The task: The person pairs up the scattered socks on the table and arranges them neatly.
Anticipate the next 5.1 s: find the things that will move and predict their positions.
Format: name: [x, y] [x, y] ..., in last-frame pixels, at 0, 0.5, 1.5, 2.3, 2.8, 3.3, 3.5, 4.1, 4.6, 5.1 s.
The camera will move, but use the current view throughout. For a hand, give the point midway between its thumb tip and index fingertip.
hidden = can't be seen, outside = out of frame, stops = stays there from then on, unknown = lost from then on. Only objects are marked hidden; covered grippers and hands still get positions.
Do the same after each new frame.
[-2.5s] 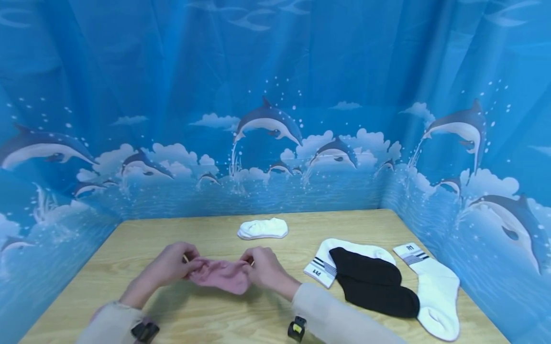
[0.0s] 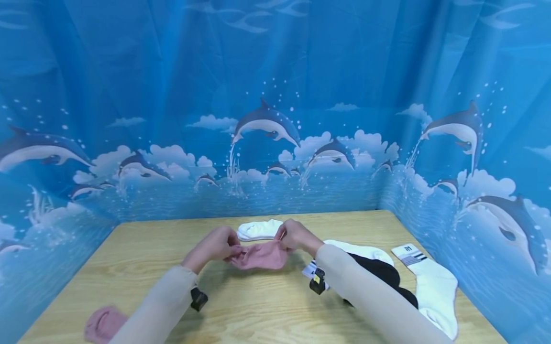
left hand: [238, 253] [242, 250] [243, 253] [248, 252] [249, 257] stops
right hand: [278, 246] [282, 242] [283, 245] [277, 247] [278, 254] [277, 253] [278, 254] [275, 257] stops

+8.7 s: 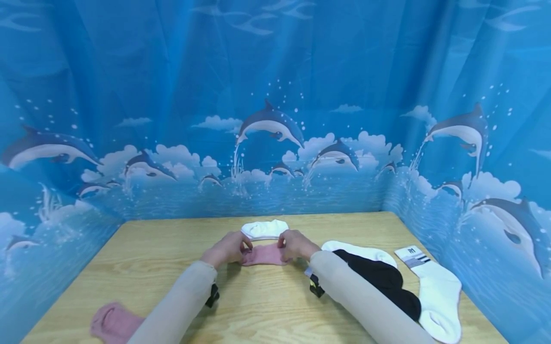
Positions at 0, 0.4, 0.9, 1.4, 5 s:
pink ankle sock: [116, 324] [116, 324] [116, 324] [116, 324] [177, 289]
left hand: [248, 255] [247, 255] [247, 252] [212, 249] unknown
right hand: [280, 254] [280, 253] [278, 251] [248, 257] [204, 280]

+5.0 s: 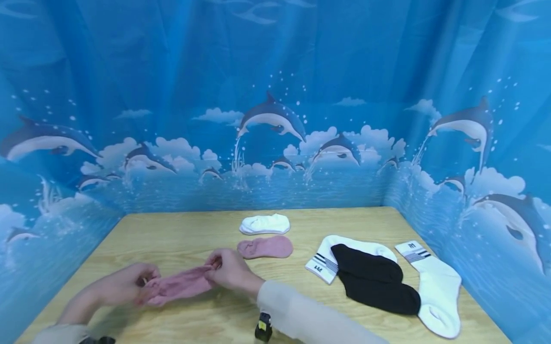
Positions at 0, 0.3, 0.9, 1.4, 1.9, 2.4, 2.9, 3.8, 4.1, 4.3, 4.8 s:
pink ankle sock: [179, 286] [194, 273] [217, 260] [231, 257] [242, 250] [254, 249] [260, 246] [264, 242] stops
right hand: [204, 274] [217, 265] [236, 254] [247, 249] [261, 241] [270, 242] [277, 240] [283, 235] stops

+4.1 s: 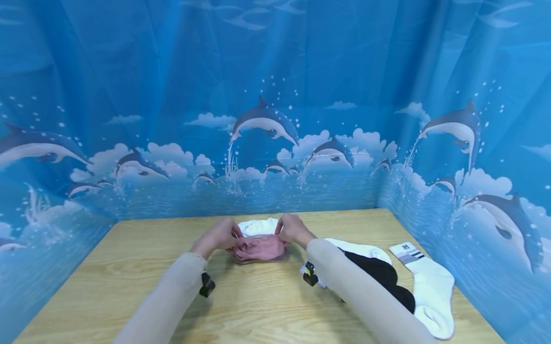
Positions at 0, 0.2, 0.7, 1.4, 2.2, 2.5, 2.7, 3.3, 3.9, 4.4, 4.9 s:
right hand: [279, 239] [280, 239] [280, 240] [281, 242] [268, 244] [268, 250] stops

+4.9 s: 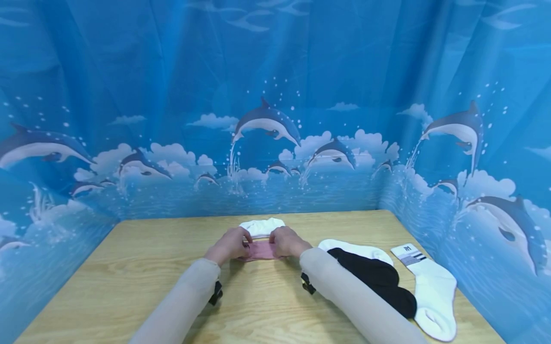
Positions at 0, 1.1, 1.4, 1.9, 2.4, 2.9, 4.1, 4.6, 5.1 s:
black ankle sock: [367, 268] [367, 268] [367, 268] [367, 268] [367, 268] [362, 267] [356, 266] [334, 265] [306, 265]
left hand: [249, 251] [251, 245] [260, 242] [300, 256] [324, 252] [331, 251] [325, 254] [302, 254] [282, 252]
right hand: [272, 250] [273, 245] [285, 240] [334, 252] [376, 259] [385, 266] [378, 259] [355, 254] [333, 251]

